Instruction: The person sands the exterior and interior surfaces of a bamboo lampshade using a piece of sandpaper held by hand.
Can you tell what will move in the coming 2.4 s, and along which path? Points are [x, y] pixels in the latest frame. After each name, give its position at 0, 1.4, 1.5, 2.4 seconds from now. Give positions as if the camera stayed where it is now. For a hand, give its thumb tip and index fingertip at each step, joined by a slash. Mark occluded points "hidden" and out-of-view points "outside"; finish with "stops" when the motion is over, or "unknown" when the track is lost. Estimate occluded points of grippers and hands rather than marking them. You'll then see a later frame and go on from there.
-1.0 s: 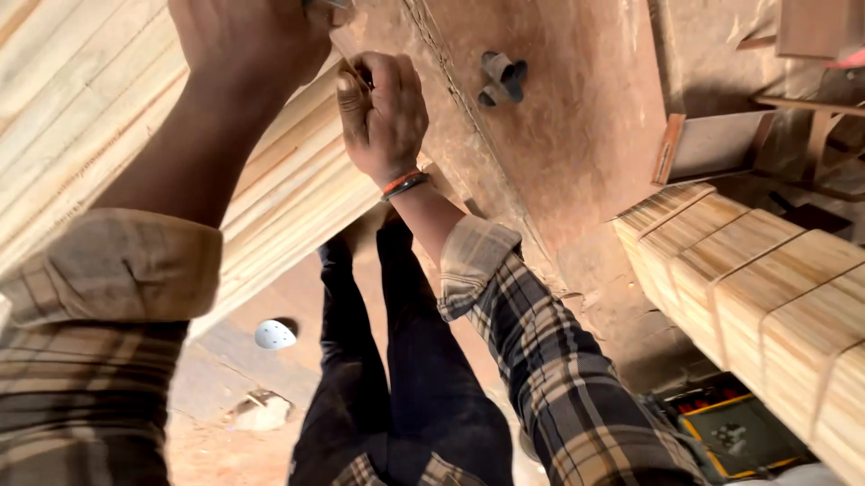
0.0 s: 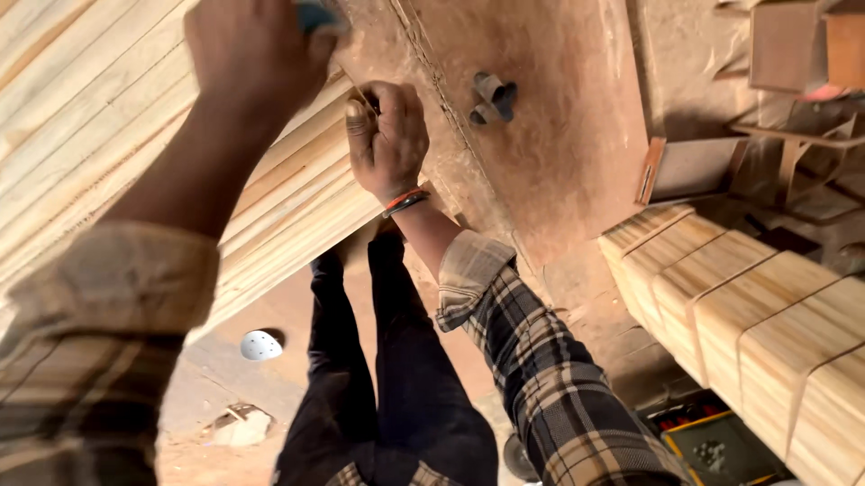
blue sandpaper: hidden [201, 110] [172, 89] [150, 0]
row of pale wooden slats: [128, 135] [65, 115] [38, 95] [121, 127]
right hand: [351, 100]/[364, 89] [343, 93]/[360, 86] [343, 93]/[360, 85] [336, 91]/[354, 86]

